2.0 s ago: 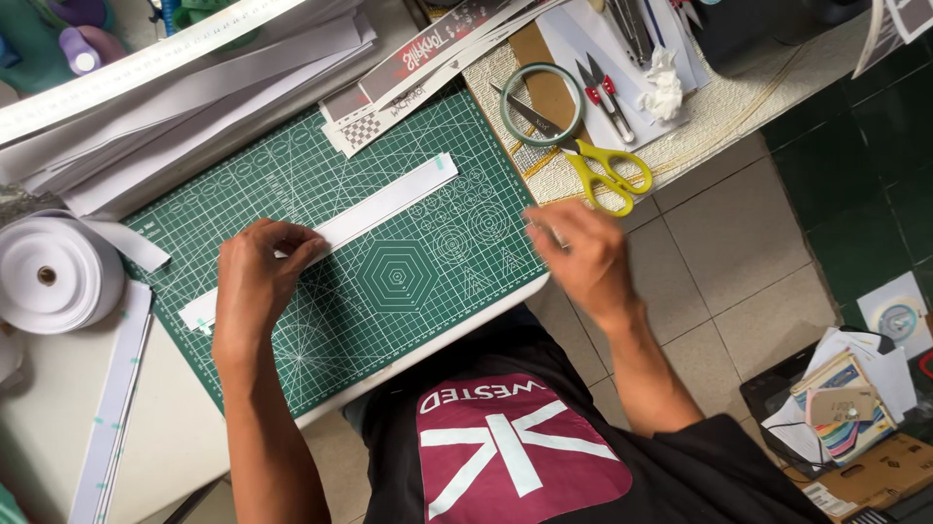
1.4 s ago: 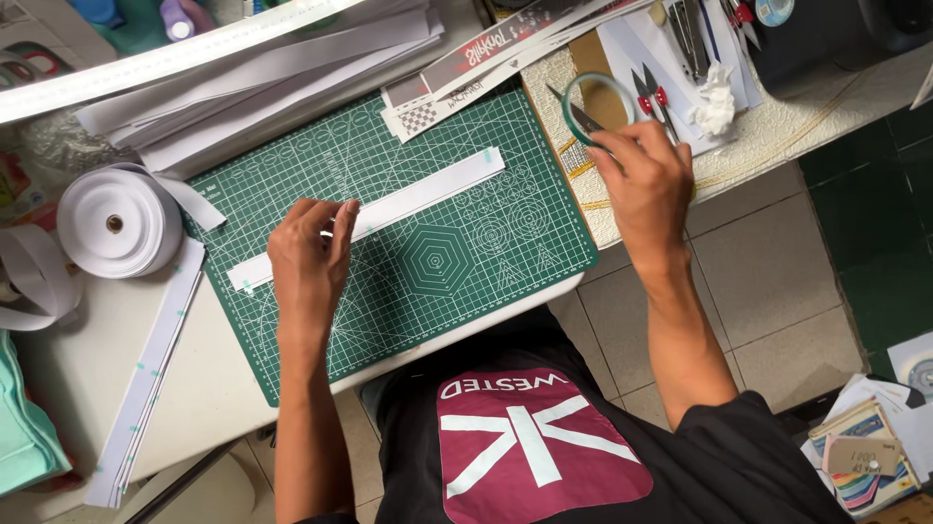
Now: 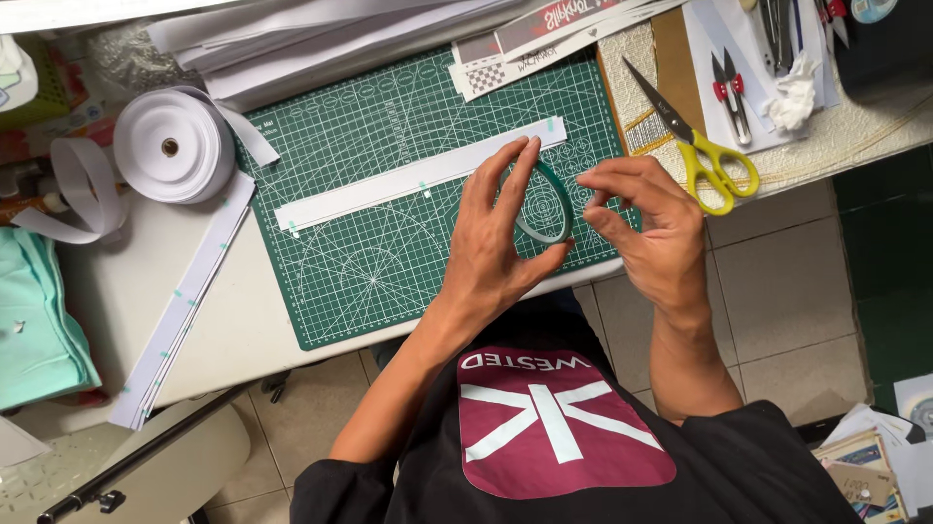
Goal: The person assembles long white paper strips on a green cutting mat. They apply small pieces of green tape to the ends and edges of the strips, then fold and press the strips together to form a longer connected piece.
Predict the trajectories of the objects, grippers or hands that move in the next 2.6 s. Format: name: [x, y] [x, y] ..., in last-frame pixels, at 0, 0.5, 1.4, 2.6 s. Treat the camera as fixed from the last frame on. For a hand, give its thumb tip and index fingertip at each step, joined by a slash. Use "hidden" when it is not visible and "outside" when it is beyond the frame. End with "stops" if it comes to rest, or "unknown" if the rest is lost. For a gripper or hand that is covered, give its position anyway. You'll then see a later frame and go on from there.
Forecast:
green tape roll: [539, 201] [535, 218] [526, 273] [525, 327]
left hand: [568, 249]/[534, 140] [558, 266]/[552, 175] [549, 301]/[535, 229] [540, 337]/[554, 250]
right hand: [582, 216]/[584, 179] [562, 223]/[572, 208] [549, 225]/[559, 216] [625, 224]/[612, 180]

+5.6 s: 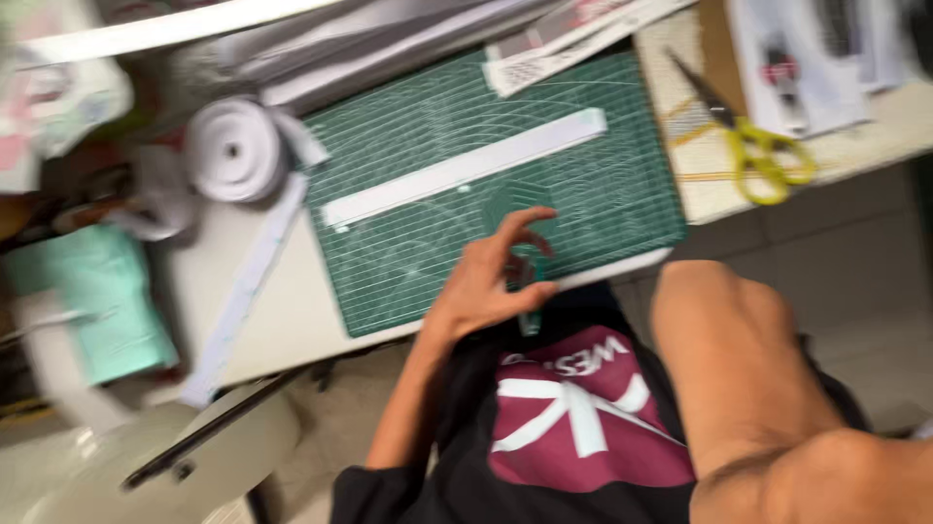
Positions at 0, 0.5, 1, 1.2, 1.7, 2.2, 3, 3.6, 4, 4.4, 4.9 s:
green tape roll: [531, 291] [510, 285] [501, 275] [500, 275] [511, 273] [506, 285] [522, 299] [523, 299] [523, 296] [523, 271] [526, 269]
crumpled white tissue: hidden [721, 164] [842, 61] [826, 52] [810, 57] stops
red and silver thread snips: [781, 77] [781, 77] [781, 77] [781, 77] [784, 74] [695, 130] [560, 233] [560, 232] [559, 230] [590, 203] [583, 204]
left hand: [549, 293]/[548, 212] [525, 286]/[520, 201] [518, 273]/[510, 189] [516, 270]/[508, 186] [530, 273]/[524, 187] [521, 282]/[522, 191] [544, 303]/[551, 210] [545, 303]/[552, 213] [546, 300]/[548, 205] [548, 290]/[527, 185] [555, 304]/[534, 204]
right hand: outside [765, 139]/[748, 126] [848, 70]/[875, 42] [836, 65]/[866, 27] [776, 103]/[807, 73] [706, 137]/[689, 122] [565, 232]/[559, 243] [562, 233]/[555, 238] [565, 227]/[560, 238] [556, 230]/[551, 209] [545, 223]/[550, 220]

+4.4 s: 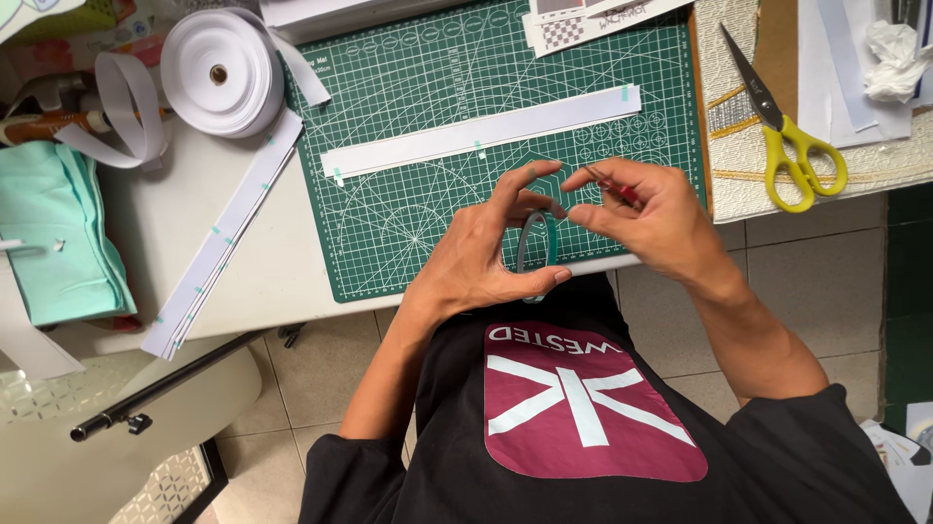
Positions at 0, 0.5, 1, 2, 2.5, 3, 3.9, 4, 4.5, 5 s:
red and silver thread snips: [621, 191] [614, 190] [617, 180] [586, 202] [572, 211] [573, 209] [610, 187] [613, 182] [619, 176] [613, 174]
left hand: [564, 278]/[553, 162] [569, 293]/[556, 184] [572, 288]/[563, 189] [550, 270]/[543, 168] [559, 284]/[558, 185] [561, 286]/[561, 185] [574, 281]/[553, 175] [574, 287]/[553, 180] [569, 288]/[557, 190] [564, 302]/[561, 190]
right hand: [576, 214]/[571, 192] [565, 206]/[569, 203] [567, 198]/[570, 192] [590, 189]/[574, 212] [569, 211]/[568, 222] [573, 212]/[572, 225] [563, 204]/[567, 200] [566, 200]/[568, 196] [568, 195]/[571, 191] [566, 198]/[563, 190]

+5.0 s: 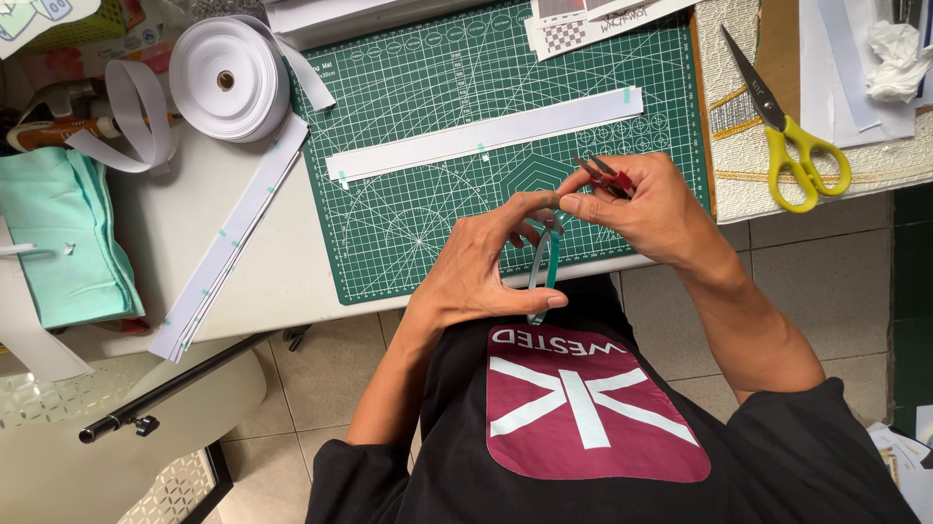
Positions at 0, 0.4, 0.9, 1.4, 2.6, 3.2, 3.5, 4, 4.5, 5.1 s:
green tape roll: [544, 274] [528, 263] [534, 261] [536, 263] hidden [787, 70] stops
red and silver thread snips: [612, 179] [604, 189] [586, 201] [570, 212] [672, 192] [837, 82] [809, 76] stops
left hand: [563, 306]/[560, 196] [545, 281]/[540, 181] [554, 285]/[545, 181] [557, 287]/[547, 182] [533, 221]/[491, 142] [481, 202]/[446, 152] [493, 211]/[466, 156] [517, 222]/[523, 174] [525, 219]/[531, 171] [601, 199]/[569, 133]
right hand: [565, 203]/[562, 195] [602, 173]/[572, 202] [569, 203]/[567, 230] [562, 207]/[565, 229] [631, 196]/[638, 173] [815, 95]/[849, 62] [773, 86]/[790, 61] [549, 186]/[560, 162] [568, 184]/[586, 164] [656, 75]/[666, 48]

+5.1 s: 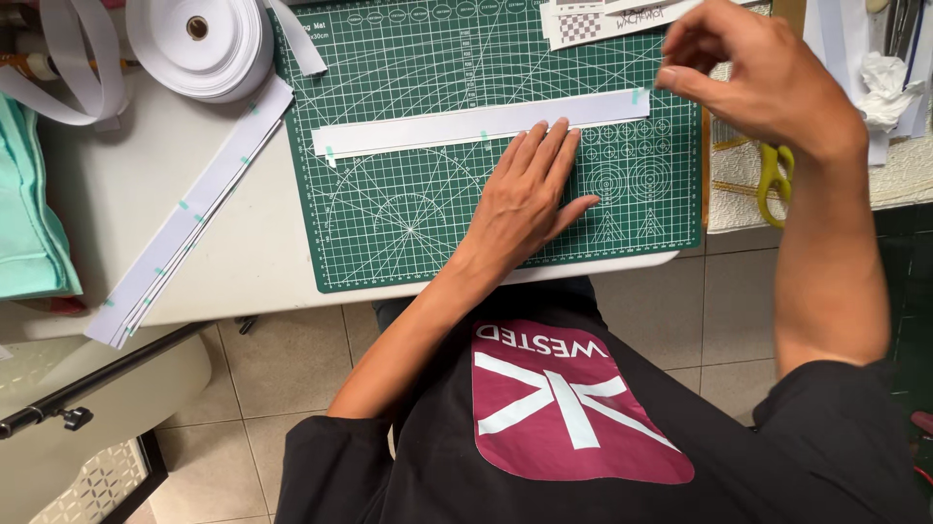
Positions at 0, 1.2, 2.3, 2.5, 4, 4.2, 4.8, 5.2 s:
left hand: [596, 199]/[571, 129] [601, 211]/[568, 137] [601, 204]/[560, 135] [599, 204]/[562, 134] [609, 209]/[567, 130] stops
right hand: [663, 80]/[675, 54] [557, 92]/[556, 77] [530, 96]/[537, 83] [531, 96]/[537, 84] [544, 96]/[542, 81] [553, 105]/[554, 82] stops

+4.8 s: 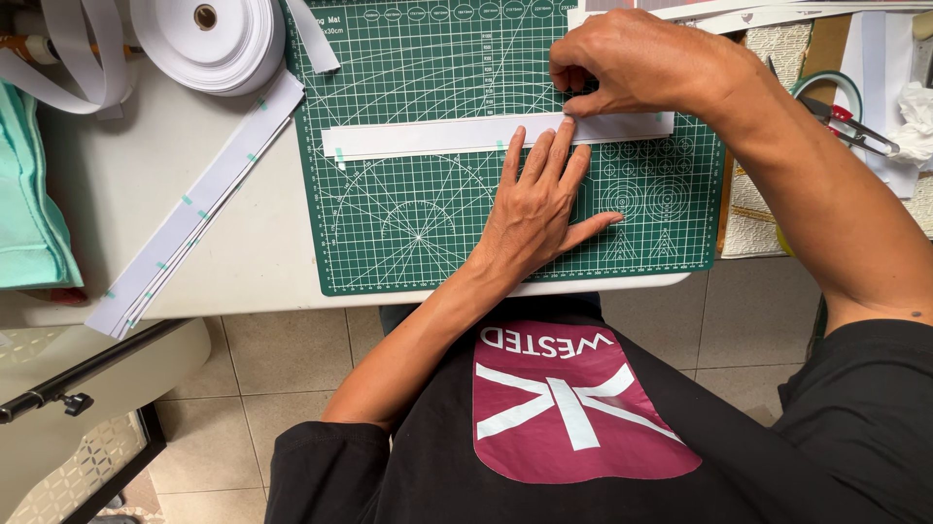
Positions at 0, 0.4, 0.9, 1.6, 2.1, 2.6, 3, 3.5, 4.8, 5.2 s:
left hand: [622, 222]/[580, 149] [622, 222]/[579, 147] [623, 221]/[580, 145] [622, 219]/[581, 144] [621, 220]/[579, 147] [622, 218]/[579, 143] [621, 218]/[577, 144] [622, 217]/[579, 142] [614, 214]/[577, 132] [601, 199]/[567, 122]
right hand: [570, 110]/[573, 82] [569, 112]/[574, 84] [570, 110]/[576, 83] [573, 108]/[580, 79] [570, 111]/[575, 81] [573, 107]/[576, 76] [570, 107]/[578, 78] [571, 106]/[579, 79] [606, 155]/[589, 126] [597, 155]/[581, 125]

